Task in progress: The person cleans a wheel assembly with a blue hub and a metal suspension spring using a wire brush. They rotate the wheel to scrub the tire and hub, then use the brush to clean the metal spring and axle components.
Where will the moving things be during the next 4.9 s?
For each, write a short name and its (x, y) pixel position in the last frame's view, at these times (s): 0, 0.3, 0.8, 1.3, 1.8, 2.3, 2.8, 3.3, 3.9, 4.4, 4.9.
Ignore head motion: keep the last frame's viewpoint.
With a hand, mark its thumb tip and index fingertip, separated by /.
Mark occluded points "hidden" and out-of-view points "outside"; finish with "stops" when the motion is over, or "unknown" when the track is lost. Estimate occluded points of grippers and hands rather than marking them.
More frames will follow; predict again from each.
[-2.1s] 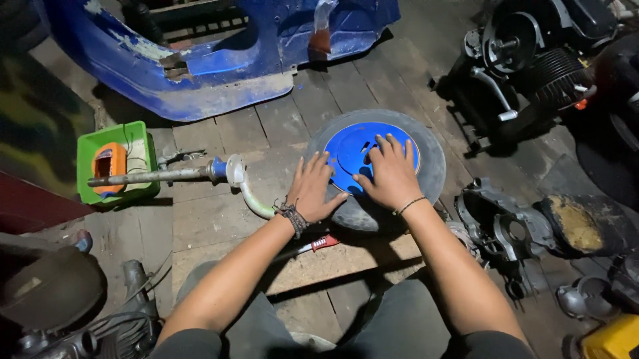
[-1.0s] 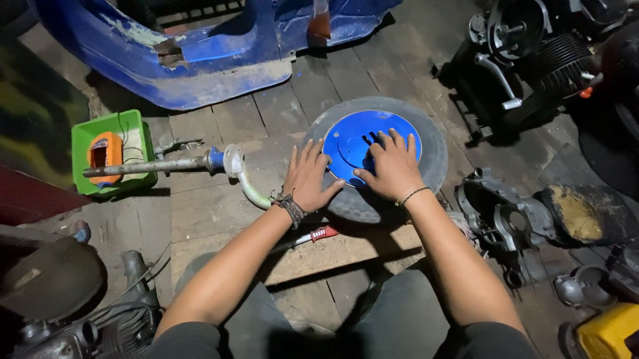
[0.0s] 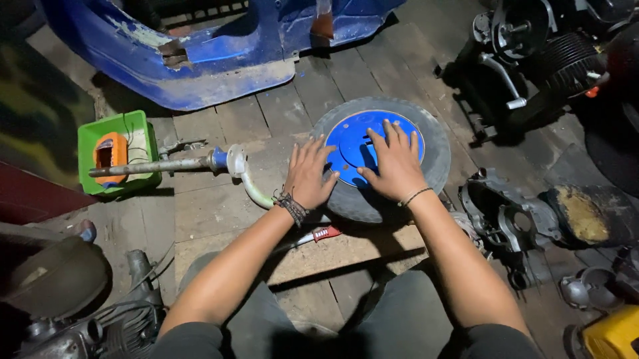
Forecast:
scooter wheel with blue hub on fork: (374, 149) (372, 148) (375, 155) (375, 164) (379, 172) (377, 173) (377, 165) (381, 139) (381, 141) (375, 154) (378, 159)
left hand: (338, 174)/(336, 146) (338, 175)/(330, 172) (328, 162)/(319, 157) (326, 163)/(310, 155) (327, 188)/(315, 173) (339, 192)/(331, 183) (332, 189)/(321, 180) (326, 179)/(315, 177) (329, 172)/(316, 171) (324, 176)/(310, 172) (331, 181)/(315, 170)
right hand: (359, 171)/(371, 131) (368, 165)/(380, 135) (423, 148)/(447, 141) (411, 178)/(433, 176) (353, 200)/(369, 187) (357, 192)/(371, 181) (346, 198)/(353, 183) (332, 191)/(338, 175) (331, 194)/(339, 180) (335, 199)/(343, 186) (387, 176)/(396, 164)

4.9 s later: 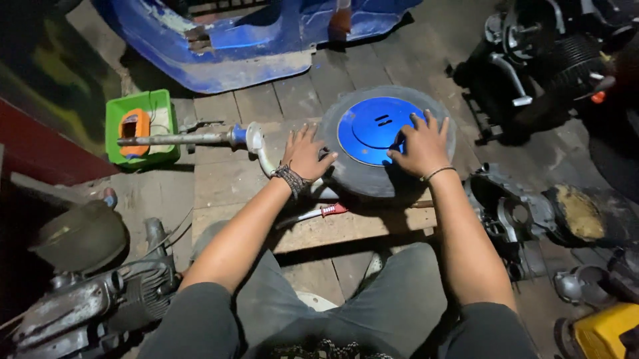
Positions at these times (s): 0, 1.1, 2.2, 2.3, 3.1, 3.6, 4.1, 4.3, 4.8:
left hand: (338, 154)/(324, 145) (275, 163)/(263, 155) (220, 179)/(189, 145) (228, 177)/(201, 145) (329, 157)/(319, 130) (340, 152)/(334, 127) (335, 147)/(327, 126) stops
right hand: (390, 154)/(399, 144) (325, 156)/(321, 139) (265, 164)/(252, 121) (268, 161)/(261, 113) (341, 154)/(345, 118) (381, 156)/(390, 121) (423, 143)/(439, 129) (423, 141)/(439, 138) (410, 153)/(409, 144)

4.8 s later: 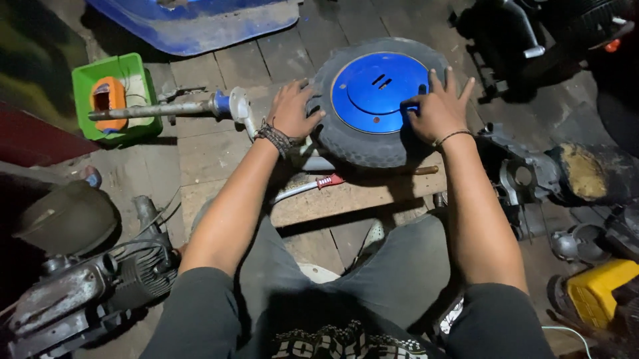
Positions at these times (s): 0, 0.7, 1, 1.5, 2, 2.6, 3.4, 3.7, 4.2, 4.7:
wire brush with red handle: (310, 185) (316, 184) (311, 183) (290, 180) (284, 148) (352, 104) (467, 78) (460, 80) (454, 89) (416, 79)
left hand: (324, 111)/(316, 94) (321, 192)/(320, 181) (330, 180)/(329, 178) (307, 175)/(314, 170) (303, 142)/(313, 134) (371, 134)/(380, 122) (326, 111)/(320, 95) (339, 120)/(334, 110) (358, 123)/(356, 110) (335, 116)/(334, 101)
right hand: (408, 116)/(406, 105) (360, 124)/(365, 105) (364, 125)/(366, 101) (357, 129)/(357, 102) (322, 155)/(322, 114) (380, 123)/(387, 111) (494, 79)/(487, 100) (489, 79)/(487, 102) (484, 75)/(478, 98) (442, 72)/(448, 94)

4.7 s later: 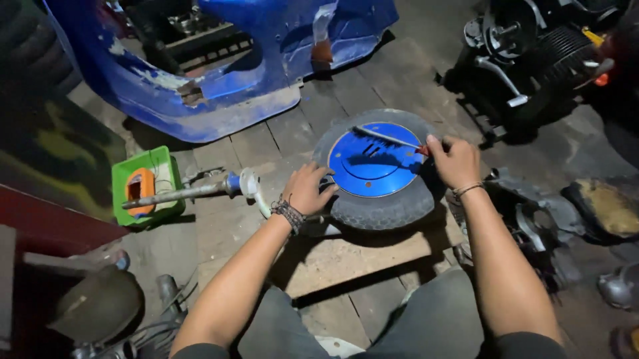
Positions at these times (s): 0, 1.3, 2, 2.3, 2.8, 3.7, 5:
wire brush with red handle: (406, 145) (390, 157) (464, 145) (398, 177) (380, 187) (378, 182) (377, 189)
left hand: (336, 186)/(333, 173) (329, 198)/(327, 187) (344, 211)/(345, 199) (324, 200)/(329, 186) (323, 205)/(328, 203) (331, 223)/(312, 219) (327, 220)/(319, 202)
right hand: (428, 137)/(440, 154) (411, 146)/(431, 168) (489, 142)/(503, 168) (414, 164)/(440, 182) (401, 174)/(423, 182) (394, 174)/(426, 180) (404, 207)/(383, 185)

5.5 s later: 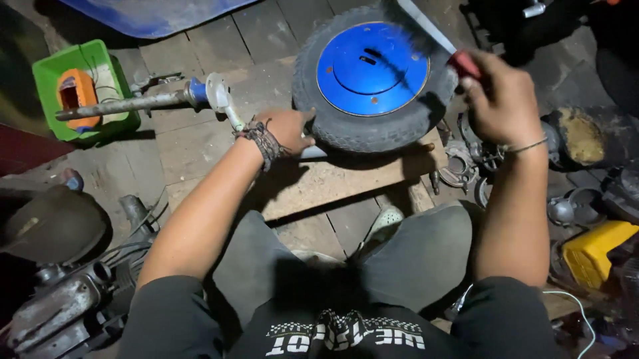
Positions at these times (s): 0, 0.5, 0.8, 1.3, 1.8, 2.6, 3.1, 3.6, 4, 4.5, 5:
scooter wheel with blue hub on fork: (373, 70) (373, 72) (372, 72) (376, 68) (374, 73) (372, 76) (376, 80) (382, 90) (379, 92) (375, 86) (374, 82)
wire brush with red handle: (444, 44) (451, 48) (402, 61) (454, 19) (480, 85) (404, 162) (399, 167) stops
left hand: (315, 144)/(318, 110) (324, 153)/(331, 119) (331, 163)/(340, 126) (328, 140)/(326, 120) (320, 112)/(309, 89) (330, 117)/(326, 95) (340, 122)/(343, 98) (399, 125)/(408, 105) (409, 132)/(418, 112) (379, 106)/(384, 83) (341, 93)/(341, 73)
right hand: (466, 85)/(464, 52) (458, 73)/(457, 58) (418, 80)/(414, 70) (459, 54)/(467, 32) (491, 99)/(516, 91) (400, 158)/(408, 151) (436, 150)/(438, 143) (493, 156)/(501, 151) (493, 156)/(501, 150) (471, 141)/(477, 138) (462, 83)/(478, 73)

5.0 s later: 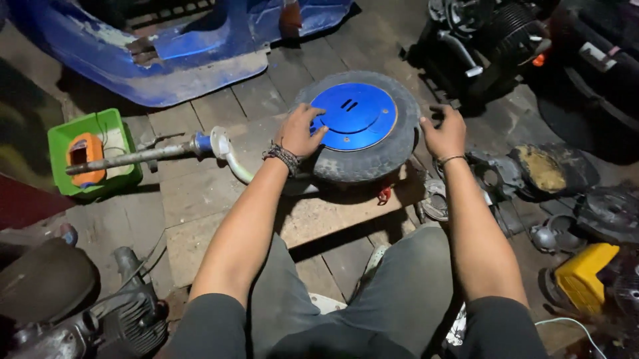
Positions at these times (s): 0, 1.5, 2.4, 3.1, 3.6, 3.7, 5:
left hand: (325, 127)/(324, 111) (274, 145)/(266, 133) (289, 142)/(279, 127) (261, 132)/(248, 117) (236, 137)/(224, 123) (247, 137)/(238, 122) (339, 136)/(340, 119)
right hand: (422, 115)/(434, 108) (300, 140)/(298, 121) (316, 144)/(313, 124) (339, 131)/(337, 108) (375, 116)/(379, 100) (391, 115)/(395, 102) (400, 164)/(405, 171)

